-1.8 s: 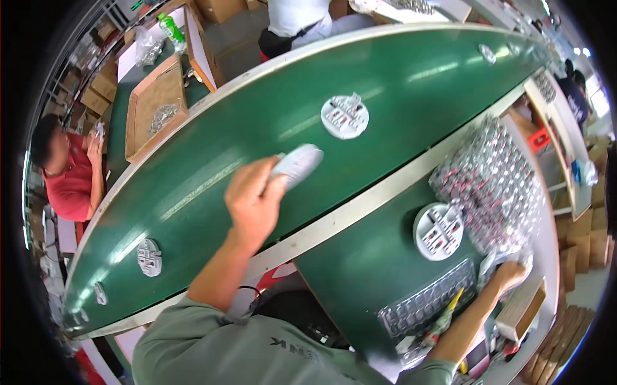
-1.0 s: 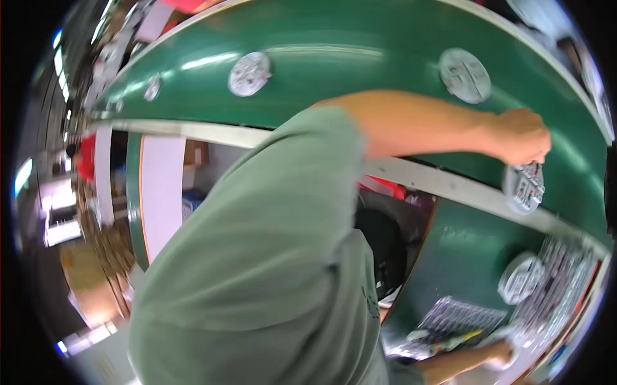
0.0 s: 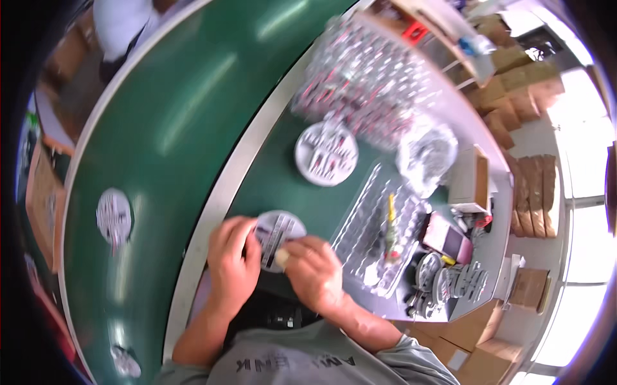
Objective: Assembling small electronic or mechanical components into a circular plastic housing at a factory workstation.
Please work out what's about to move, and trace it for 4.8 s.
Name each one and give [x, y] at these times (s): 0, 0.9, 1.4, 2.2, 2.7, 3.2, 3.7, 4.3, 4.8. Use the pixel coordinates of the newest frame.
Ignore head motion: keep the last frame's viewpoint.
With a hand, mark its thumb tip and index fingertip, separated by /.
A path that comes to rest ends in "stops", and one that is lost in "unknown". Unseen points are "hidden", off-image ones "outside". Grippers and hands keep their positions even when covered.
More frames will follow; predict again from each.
round gray plastic housing: [278, 239] [282, 244] [265, 230] [265, 230] [277, 225] [273, 227] [277, 232] [271, 221] [273, 227]
taped screwdriver with yellow end: [390, 231] [390, 231] [390, 231] [390, 231] [390, 231] [390, 231] [408, 228] [295, 252] [321, 246]
small motor with red and black wires: hidden [399, 53] [286, 297] [273, 251] [262, 243] [263, 240] stops
left hand: [251, 239]/[253, 224] [254, 245]/[256, 229] [280, 303]/[282, 283] [253, 259]/[243, 227] [273, 258]/[260, 208] [279, 257]/[256, 206] [266, 255]/[261, 223] [271, 253]/[256, 210] [271, 254]/[255, 206]
right hand: [289, 266]/[286, 256] [392, 61]/[396, 49] [290, 304]/[295, 283] [276, 262]/[272, 244] [276, 247]/[268, 244] [287, 246]/[278, 240] [399, 239]/[410, 223] [279, 260]/[279, 236] [300, 246]/[309, 221]

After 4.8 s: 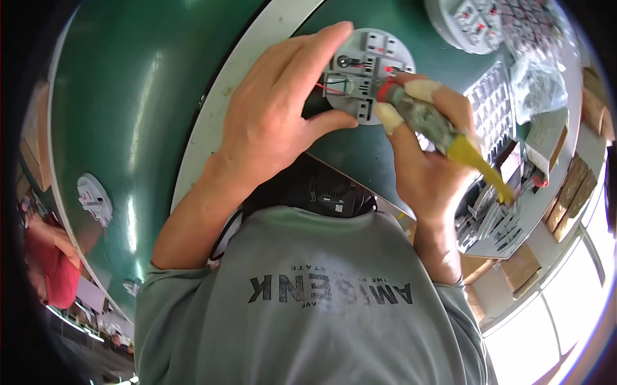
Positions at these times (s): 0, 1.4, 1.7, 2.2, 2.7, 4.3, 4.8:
round gray plastic housing: [368, 76] [358, 70] [358, 74] [362, 78] [357, 81] [172, 21] [172, 21]
taped screwdriver with yellow end: [439, 130] [491, 126] stops
left hand: [343, 115]/[351, 34] [356, 82]/[340, 82] [345, 21]/[330, 86] [354, 22]/[333, 87] [344, 18]/[334, 85] unknown
right hand: [395, 115]/[426, 86] [514, 120]/[517, 106] [524, 72]/[525, 71] [536, 77]/[532, 73] [540, 77]/[541, 74] [525, 78]/[520, 75] [522, 75]/[520, 73]

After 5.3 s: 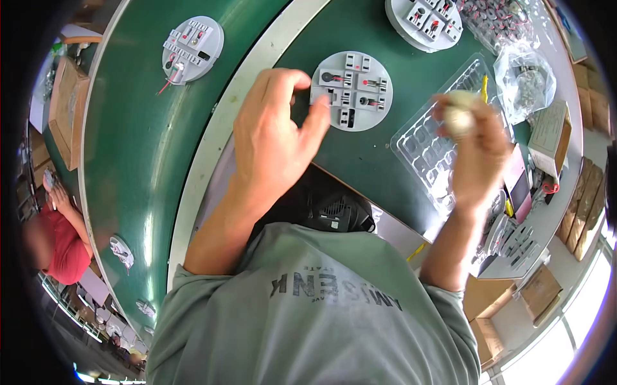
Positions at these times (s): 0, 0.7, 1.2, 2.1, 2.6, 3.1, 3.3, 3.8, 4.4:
round gray plastic housing: [351, 91] [357, 94] [357, 94] [358, 100] [368, 101] [370, 96] [370, 97] [370, 97] [353, 84]
small motor with red and black wires: hidden hidden hidden hidden hidden hidden [439, 99] [359, 184] [341, 103]
left hand: [317, 105]/[307, 102] [368, 172]/[363, 152] [338, 158]/[336, 151] [339, 147]/[343, 83] [346, 146]/[347, 86] [353, 139]/[350, 78] [337, 134]/[334, 86] [342, 188]/[336, 192] [336, 124]/[340, 68]
right hand: [453, 110]/[450, 96] [377, 154]/[387, 150] [351, 169]/[362, 145] [370, 132]/[372, 114] unknown

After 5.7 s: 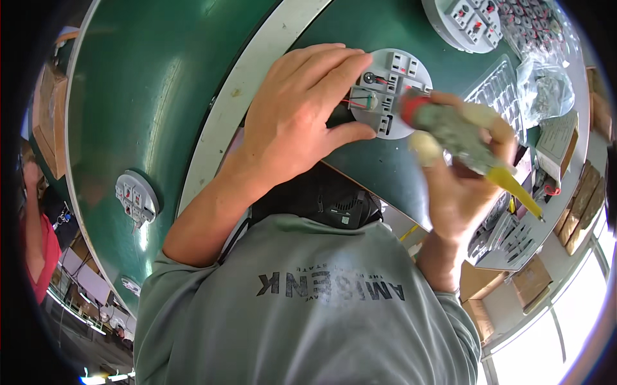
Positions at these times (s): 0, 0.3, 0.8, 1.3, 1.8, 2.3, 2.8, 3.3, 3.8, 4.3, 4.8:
round gray plastic housing: [389, 93] [388, 82] [389, 93] [396, 96] [385, 87] [396, 85] [390, 88] [371, 117] [361, 81] [364, 97] [366, 102]
taped screwdriver with yellow end: [463, 142] [419, 130] [454, 139] [484, 156] [446, 112] [493, 130] stops
left hand: [358, 126]/[373, 58] [362, 129]/[372, 63] [357, 129]/[368, 64] [379, 124]/[389, 54] [376, 124]/[381, 59] [394, 114]/[406, 79] [367, 127]/[383, 59] [338, 172]/[373, 118] [334, 57]/[315, 92] [358, 62]/[327, 95] [357, 60]/[325, 97]
right hand: [417, 141]/[457, 108] [386, 132]/[410, 102] [408, 127]/[445, 100] [443, 144]/[476, 123] [411, 113]/[441, 86] [440, 135]/[464, 109] [411, 114]/[413, 100] [541, 93]/[542, 85] [538, 66]/[535, 64] [543, 74]/[542, 72] [545, 73]/[550, 74]

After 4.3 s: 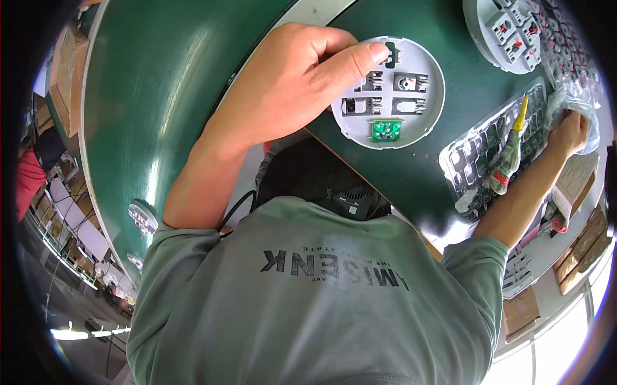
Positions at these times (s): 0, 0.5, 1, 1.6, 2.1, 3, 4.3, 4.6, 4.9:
round gray plastic housing: [388, 92] [390, 98] [391, 101] [388, 107] outside [109, 28] stops
round gray plastic housing: hidden hidden hidden hidden hidden outside [375, 84] [392, 85] [381, 84]
left hand: [385, 55]/[350, 84] [385, 53]/[347, 86] [380, 53]/[351, 83] [377, 63]/[330, 93] outside unknown
right hand: [572, 106]/[572, 104] [574, 106]/[579, 108] [575, 103]/[579, 105] [571, 107]/[576, 106] [565, 104]/[564, 108] [566, 109]/[565, 110] [424, 126]/[441, 85] unknown

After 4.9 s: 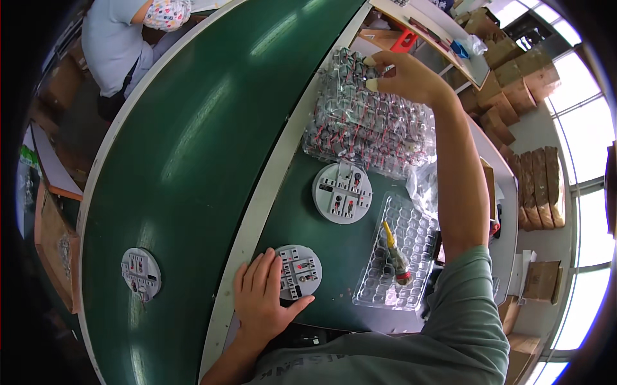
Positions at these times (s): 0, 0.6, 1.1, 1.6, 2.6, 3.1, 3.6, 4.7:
round gray plastic housing: [295, 272] [290, 270] [291, 269] [291, 269] [288, 270] [295, 258] [294, 249] [295, 262]
taped screwdriver with yellow end: [396, 256] [396, 256] [396, 256] [396, 256] [396, 256] [412, 224] [315, 272] [403, 241]
small motor with red and black wires: hidden [395, 221] [345, 340] [307, 316] [278, 276] [275, 267] hidden hidden
left hand: [307, 298]/[277, 259] [305, 291]/[273, 254] [325, 343]/[323, 337] [290, 324]/[293, 315] [283, 285]/[270, 255] [277, 277]/[271, 261] [290, 275]/[277, 238] [302, 271]/[296, 245]
right hand: [372, 80]/[371, 64] [388, 222]/[396, 195] [342, 352]/[342, 337] [314, 319]/[306, 311] [303, 281]/[291, 273] [409, 245]/[417, 228] [282, 286]/[280, 266] [395, 256]/[409, 240]

